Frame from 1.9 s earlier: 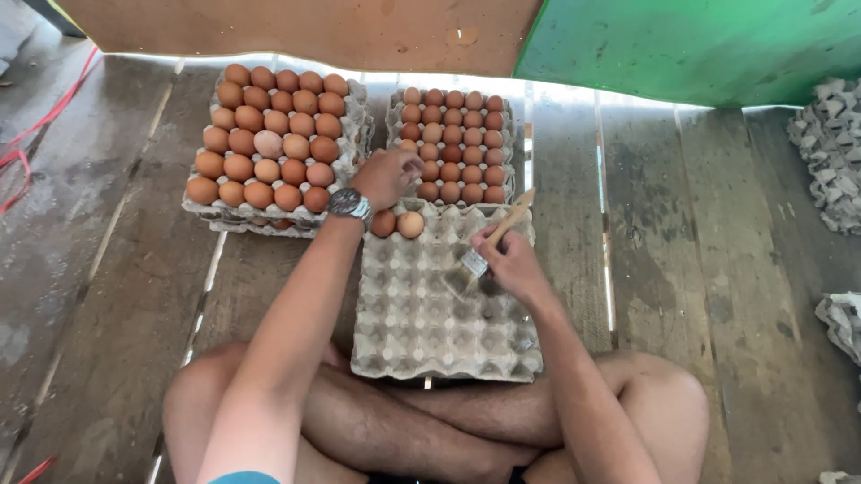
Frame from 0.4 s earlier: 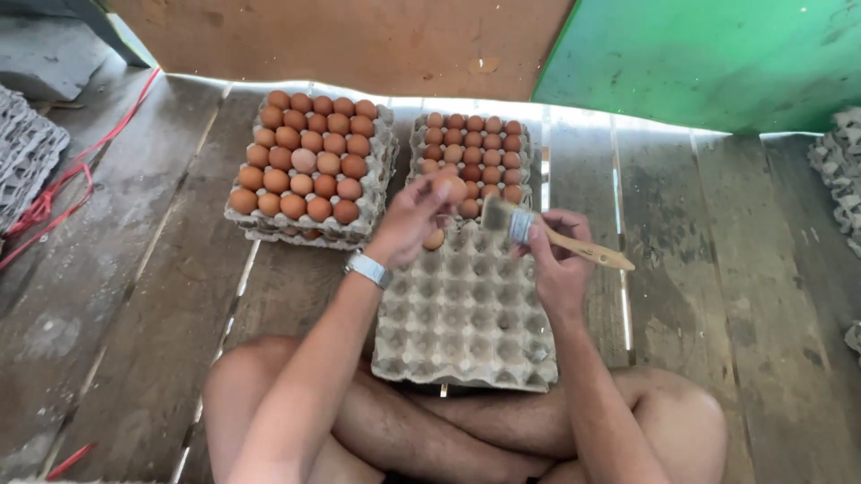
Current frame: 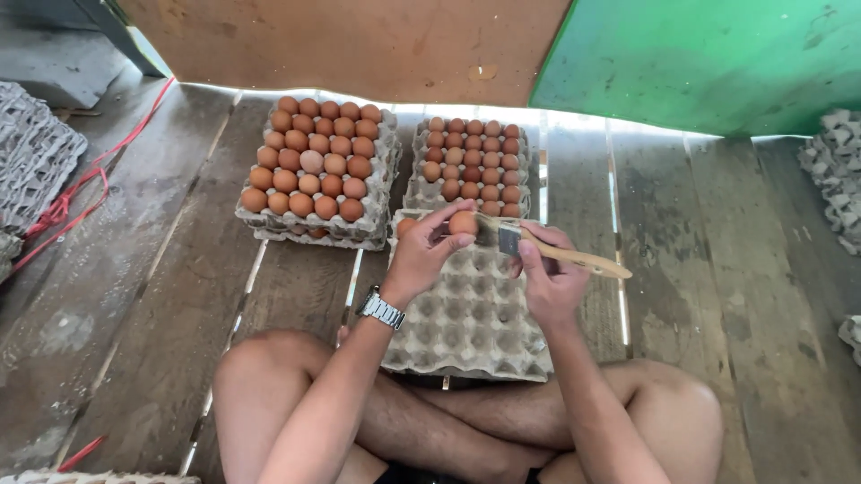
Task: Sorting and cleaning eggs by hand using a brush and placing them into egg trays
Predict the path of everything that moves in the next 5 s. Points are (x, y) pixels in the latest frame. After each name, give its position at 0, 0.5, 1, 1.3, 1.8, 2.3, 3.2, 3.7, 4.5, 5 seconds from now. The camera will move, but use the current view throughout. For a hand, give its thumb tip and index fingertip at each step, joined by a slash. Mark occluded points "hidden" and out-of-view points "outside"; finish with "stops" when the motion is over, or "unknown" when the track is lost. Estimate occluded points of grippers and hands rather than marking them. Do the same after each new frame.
wooden-handled paintbrush: (545, 249) (538, 244) (528, 252) (531, 255) (498, 280) (507, 262) (521, 264) (507, 284) (515, 263) (501, 284)
brown egg: (463, 225) (464, 238) (457, 244) (453, 231) (443, 221) (458, 236) (459, 231) (450, 228) stops
left hand: (473, 238)/(468, 199) (479, 261)/(470, 212) (480, 270)/(469, 221) (465, 226)/(474, 212) (446, 209)/(454, 196) (448, 218)/(466, 205) (460, 223)/(472, 202) (466, 226)/(452, 202) (452, 216)/(453, 202) (457, 220)/(454, 199)
right hand: (525, 241)/(525, 225) (519, 240)/(518, 226) (512, 251)/(507, 237) (512, 246)/(510, 231) (477, 266)/(471, 264) (494, 245)/(483, 242) (508, 250)/(496, 249) (482, 265)/(472, 269) (504, 246)/(512, 232) (475, 270)/(476, 256)

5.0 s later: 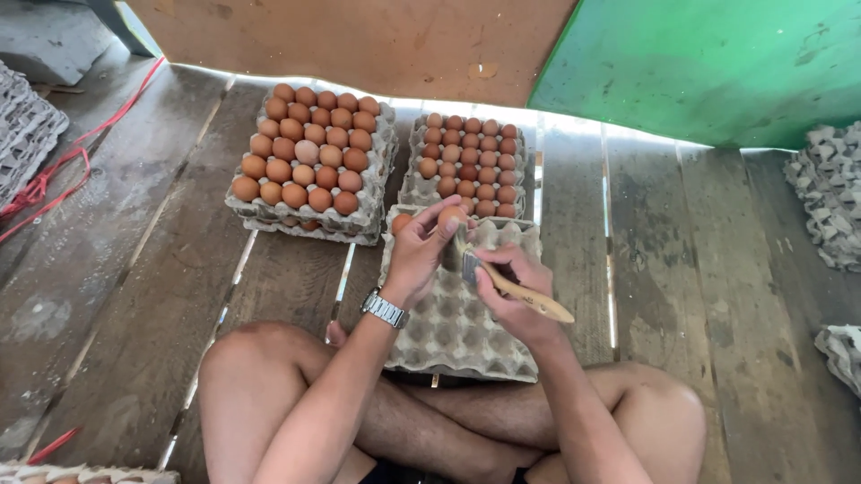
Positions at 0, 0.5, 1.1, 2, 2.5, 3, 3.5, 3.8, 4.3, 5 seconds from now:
wooden-handled paintbrush: (503, 282) (506, 266) (517, 263) (536, 257) (555, 251) (534, 256) (519, 263) (512, 256) stops
left hand: (459, 216)/(456, 194) (458, 218)/(455, 194) (458, 219)/(458, 192) (478, 258)/(468, 209) (468, 244)/(466, 209) (460, 251)/(458, 231) (470, 206)/(465, 197) (464, 199)/(474, 196) (455, 208)/(471, 203) (471, 206)/(477, 196)
right hand: (477, 267)/(478, 253) (480, 255)/(485, 241) (501, 247)/(507, 234) (518, 242)/(517, 232) (538, 235)/(535, 226) (517, 247)/(515, 241) (506, 259)/(508, 272) (501, 255)/(508, 255) (494, 247)/(506, 248) (495, 248)/(505, 252)

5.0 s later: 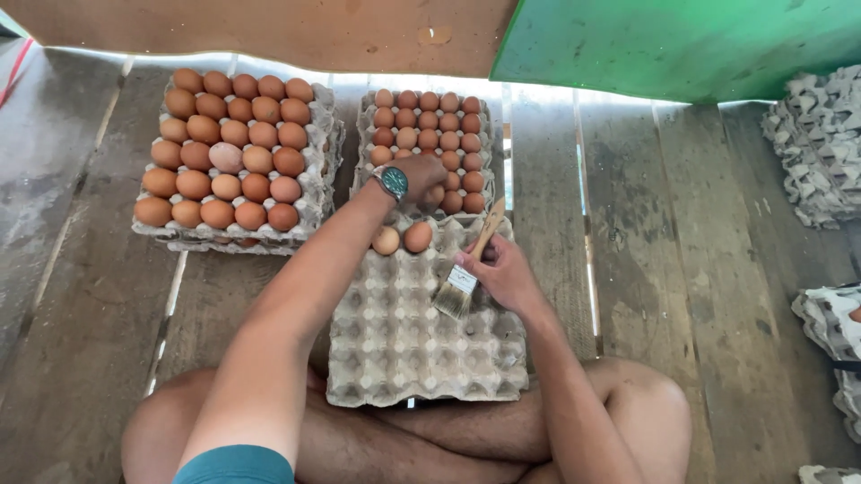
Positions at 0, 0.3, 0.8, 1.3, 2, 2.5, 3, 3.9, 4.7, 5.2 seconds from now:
wooden-handled paintbrush: (471, 259) (478, 258) (526, 267) (488, 292) (525, 291) (514, 299) (525, 298) (511, 305) (503, 310) (506, 311)
light brown egg: (433, 195) (445, 175) (427, 261) (422, 258) (437, 274) (427, 275) (431, 285) (435, 283) (416, 287) (418, 280)
left hand: (431, 198)/(437, 186) (444, 183)/(444, 154) (436, 268)/(427, 223) (433, 260)/(425, 213) (449, 274)/(446, 225) (447, 264)/(445, 235) (434, 266)/(447, 240) (416, 243)/(460, 238) (394, 237)/(431, 240) (430, 251)/(443, 224)
right hand: (458, 256)/(469, 257) (473, 247)/(477, 253) (503, 261)/(526, 256) (458, 293)/(458, 277) (498, 283)/(501, 268) (489, 291)/(486, 277) (495, 290)/(493, 276) (475, 297)/(474, 285) stops

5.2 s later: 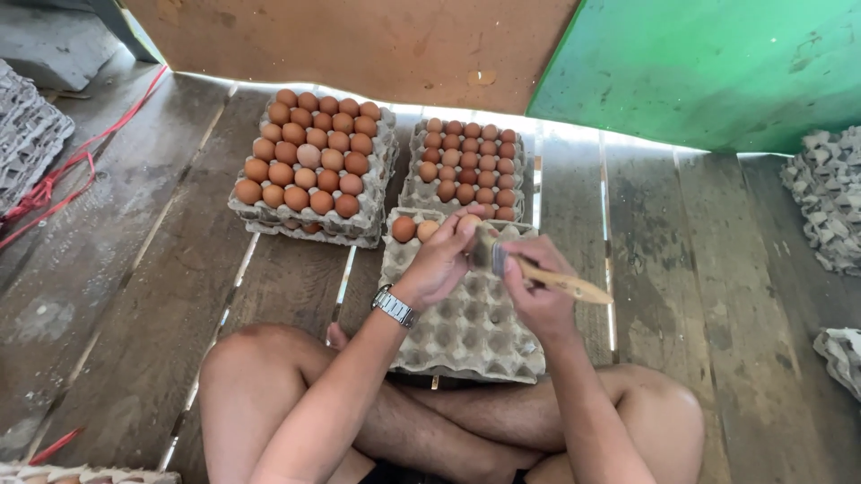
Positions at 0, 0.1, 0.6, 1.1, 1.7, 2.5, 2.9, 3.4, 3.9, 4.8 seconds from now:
wooden-handled paintbrush: (535, 273) (540, 277) (538, 259) (537, 260) (477, 296) stops
light brown egg: (468, 227) (471, 232) (474, 240) (473, 235) (473, 250) (477, 230) (471, 230) (473, 232) stops
left hand: (475, 217)/(486, 200) (478, 229)/(480, 210) (442, 201)/(491, 201) (440, 203)/(485, 203) (475, 262)/(462, 214) (457, 236)/(458, 214) (447, 237)/(453, 220) (450, 244)/(455, 221) (452, 242)/(456, 211) (473, 244)/(475, 230)
right hand: (507, 258)/(505, 247) (503, 263)/(501, 252) (519, 245)/(517, 229) (510, 251)/(507, 238) (472, 279)/(483, 225) (483, 238)/(466, 220) (473, 238)/(467, 223) (471, 247)/(467, 223) (476, 241)/(492, 236) (478, 287)/(499, 246)

